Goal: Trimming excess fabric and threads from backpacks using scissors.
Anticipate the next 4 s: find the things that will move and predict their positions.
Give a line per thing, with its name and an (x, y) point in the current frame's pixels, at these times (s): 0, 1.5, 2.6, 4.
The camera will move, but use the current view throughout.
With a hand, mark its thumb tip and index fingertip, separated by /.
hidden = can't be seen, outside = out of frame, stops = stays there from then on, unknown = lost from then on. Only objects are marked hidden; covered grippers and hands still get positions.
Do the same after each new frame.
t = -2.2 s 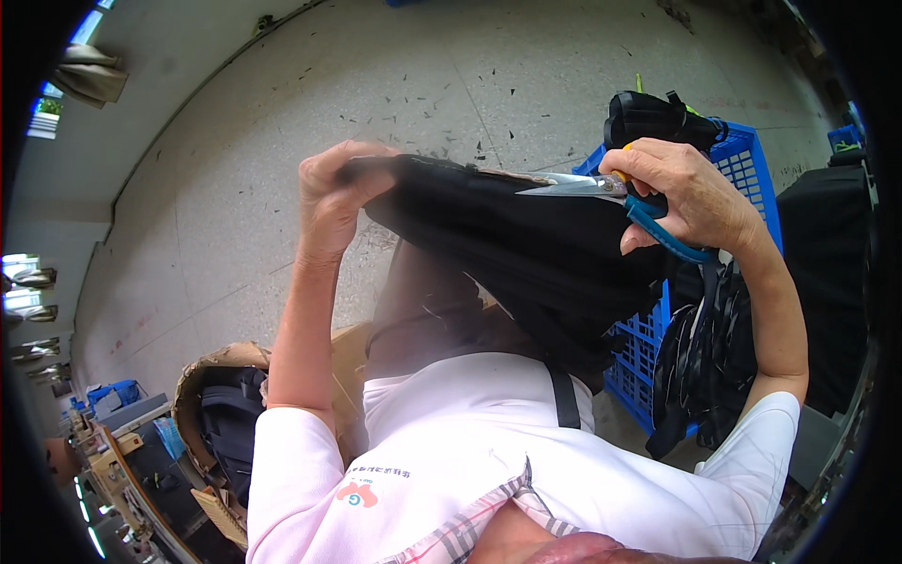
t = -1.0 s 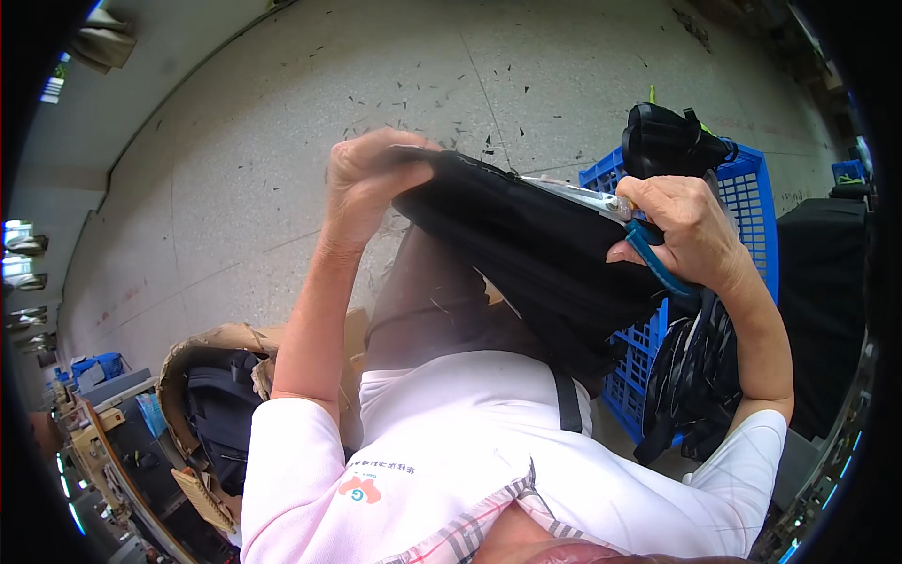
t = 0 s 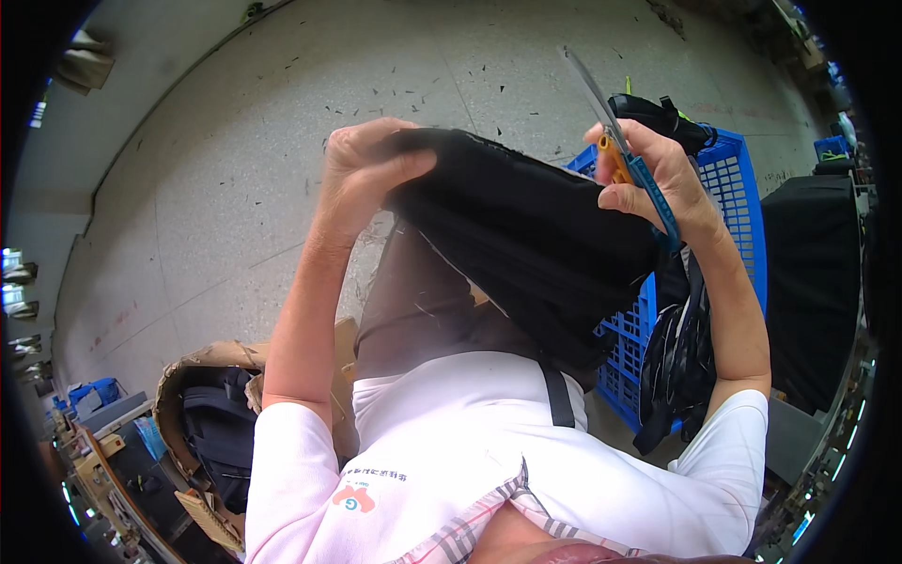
scissors with blue and yellow handles: (623, 149) (577, 296) (556, 225) (581, 185)
black backpack: (528, 237) (535, 274) (389, 214) (437, 196)
left hand: (437, 165)/(431, 145) (513, 260)/(515, 252) (340, 30)/(332, 35) (378, 148)/(394, 139)
right hand: (590, 201)/(592, 150) (568, 282)/(593, 256) (502, 256)/(526, 217) (517, 200)/(549, 160)

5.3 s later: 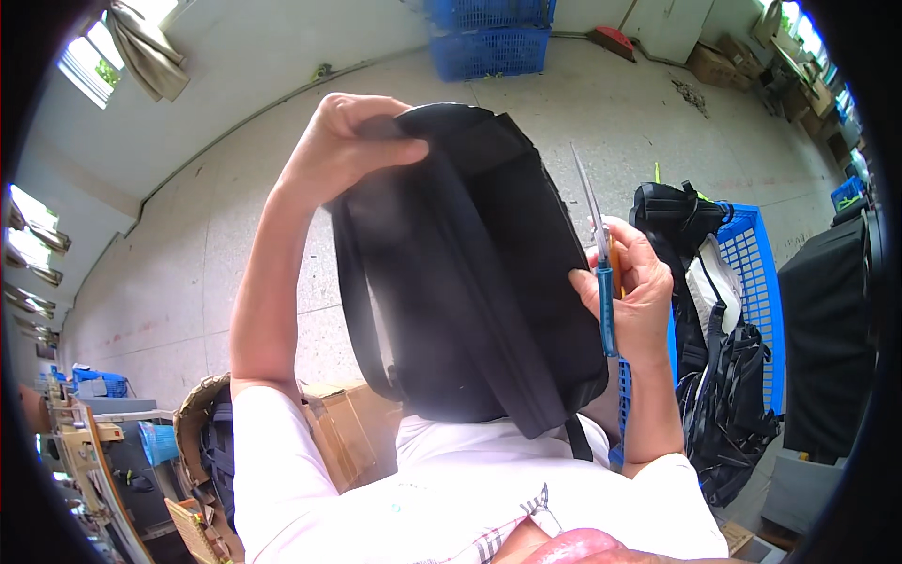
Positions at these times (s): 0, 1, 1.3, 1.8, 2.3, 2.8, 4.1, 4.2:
scissors with blue and yellow handles: (603, 254) (575, 214) (568, 207) (575, 195) (603, 202) (599, 138) (660, 289) (659, 289)
black backpack: (472, 268) (475, 278) (477, 280) (486, 282) (490, 283) (495, 273) (515, 312) (514, 315)
left hand: (421, 161)/(426, 135) (417, 152)/(417, 138) (420, 155)/(420, 143) (435, 162)/(432, 149) (441, 165)/(438, 149) (455, 170)/(457, 132) (530, 265)/(538, 247) (529, 266)/(539, 247)
right hand: (571, 281)/(590, 227) (546, 255)/(581, 201) (537, 248)/(576, 195) (550, 237)/(583, 195) (579, 238)/(596, 193) (569, 197)/(564, 136) (631, 340)/(662, 269) (631, 340)/(662, 270)

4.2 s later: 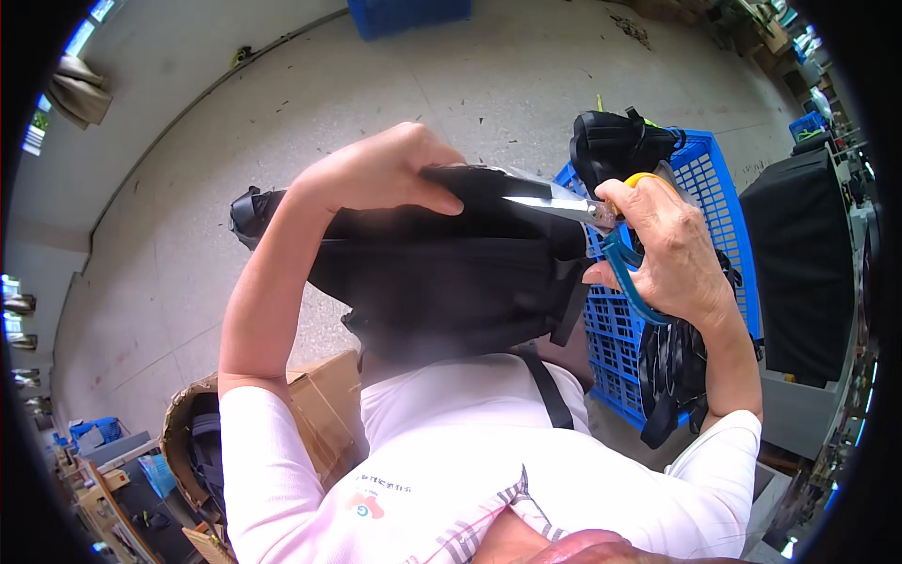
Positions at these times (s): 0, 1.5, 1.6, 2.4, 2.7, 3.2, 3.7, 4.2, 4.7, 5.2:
scissors with blue and yellow handles: (606, 219) (594, 224) (598, 224) (597, 234) (590, 234) (601, 224) (599, 227) (596, 223) (595, 217) (589, 213)
left hand: (451, 212)/(461, 190) (470, 232)/(447, 208) (469, 230)/(443, 209) (461, 225)/(449, 213) (457, 220)/(438, 206) (465, 225)/(451, 205) (471, 225)/(439, 203) (471, 225)/(447, 205) (477, 233)/(449, 209) (480, 238)/(448, 213)
right hand: (582, 279)/(606, 197) (581, 263)/(603, 215) (582, 265)/(604, 218) (572, 287)/(594, 220) (571, 277)/(595, 221) (579, 276)/(603, 216) (577, 269)/(604, 215) (579, 258)/(603, 204) (584, 254)/(604, 202) (579, 246)/(596, 204)

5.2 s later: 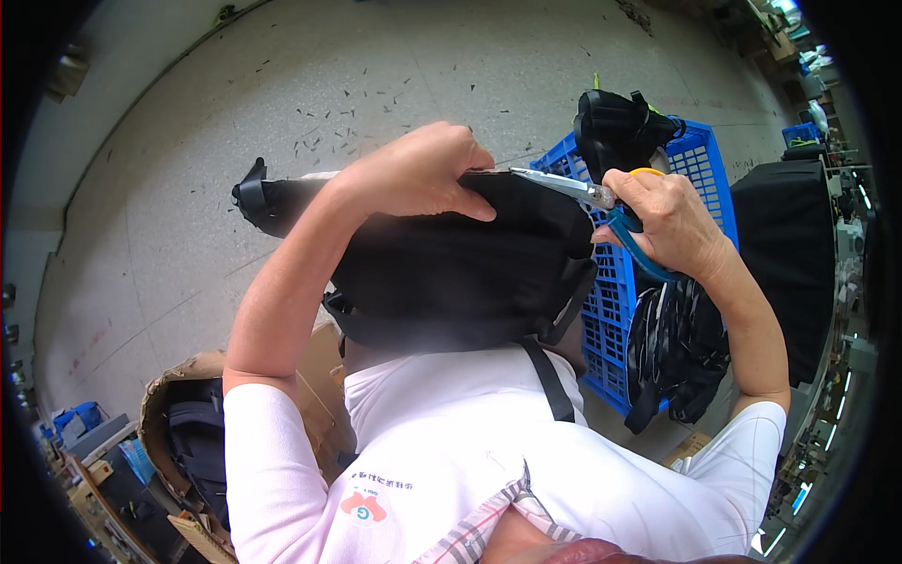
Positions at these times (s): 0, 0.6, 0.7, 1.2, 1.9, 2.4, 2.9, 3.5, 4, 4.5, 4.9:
scissors with blue and yellow handles: (607, 200) (605, 156) (578, 157) (590, 173) (617, 202) (608, 197) (597, 187) (578, 180) (566, 175) (568, 171) (550, 159)
black backpack: (448, 264) (450, 257) (449, 258) (446, 252) (451, 250) (449, 248) (449, 251) (445, 250) (428, 249) stops
left hand: (489, 218)/(455, 188) (485, 210)/(475, 187) (492, 212)/(478, 193) (321, 172)/(320, 142) (291, 171)/(294, 145) (294, 178)/(299, 154) (283, 189)/(287, 161) (288, 187)/(293, 166) (301, 185)/(303, 169) stops
right hand: (594, 235)/(615, 192) (590, 214)/(577, 169) (556, 216)/(548, 165) (569, 228)/(555, 186) (604, 269)/(618, 196) (598, 257)/(612, 192) (587, 240)/(600, 174) (568, 230)/(581, 169) (555, 215)/(566, 157) (556, 213)/(569, 159) (545, 206)/(549, 140)

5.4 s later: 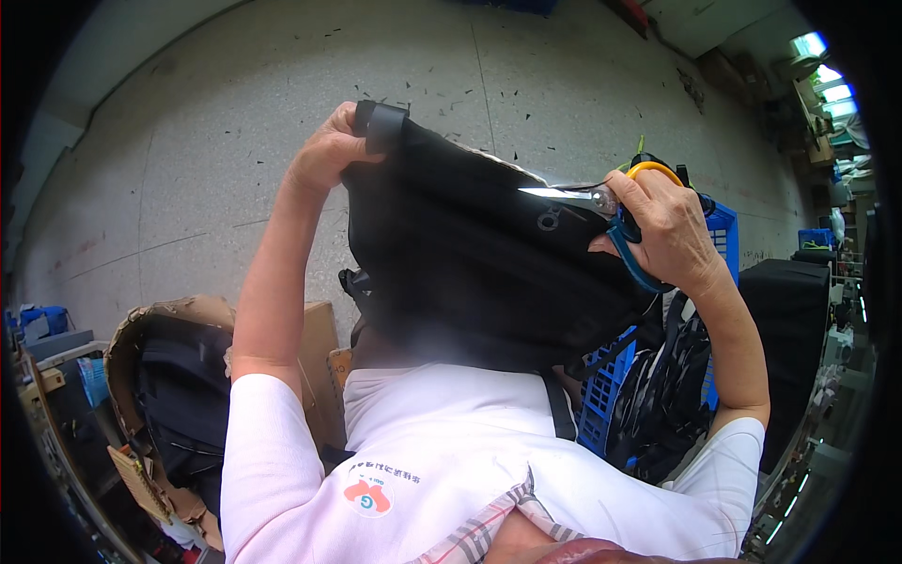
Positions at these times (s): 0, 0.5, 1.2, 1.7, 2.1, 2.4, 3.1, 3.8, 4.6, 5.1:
scissors with blue and yellow handles: (609, 203) (599, 196) (575, 188) (561, 184) (563, 199) (585, 175) (554, 200) (551, 210) (555, 215) (557, 206)
black backpack: (486, 257) (486, 256) (480, 260) (477, 261) (480, 263) (479, 261) (477, 273) (478, 262) (474, 267) (479, 269)
left hand: (385, 149)/(387, 143) (393, 148)/(397, 141) (397, 160)/(396, 150) (399, 164)/(393, 157) (405, 167)/(401, 160) (411, 167)/(394, 160) (486, 174)/(480, 173) (293, 71)/(298, 72) (382, 210)/(363, 203) (402, 177)/(401, 163)
right hand: (591, 240)/(611, 184) (580, 240)/(604, 185) (563, 228)/(582, 175) (546, 232)/(570, 177) (544, 232)/(568, 188) (563, 225)/(567, 170) (525, 232)/(535, 183) (528, 233)/(537, 189) (533, 239)/(541, 195) (537, 270)/(559, 194)

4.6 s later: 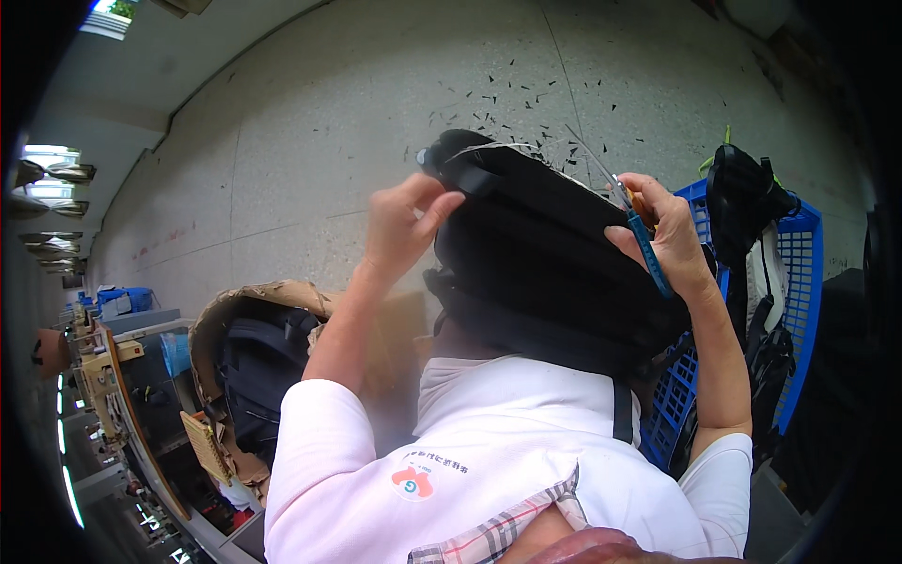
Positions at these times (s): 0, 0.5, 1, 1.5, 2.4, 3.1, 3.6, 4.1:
scissors with blue and yellow handles: (629, 209) (628, 199) (608, 200) (633, 142) (823, 150) (644, 150) (673, 255) (733, 205)
black backpack: (550, 261) (553, 263) (543, 260) (549, 265) (507, 70) (478, 48) (547, 156) (552, 180)
left hand: (460, 204)/(443, 198) (476, 172)/(475, 159) (477, 176)/(478, 163) (488, 189)/(487, 166) (266, 122)/(276, 99) (422, 166)/(440, 147) (398, 67)/(380, 30) (472, 205)/(475, 175)
right hand: (607, 234)/(615, 188) (607, 266)/(632, 187) (590, 246)/(611, 204) (612, 188)/(619, 144) (821, 157)/(796, 122) (588, 179)/(611, 118) (646, 283)/(645, 215) (689, 240)/(692, 167)

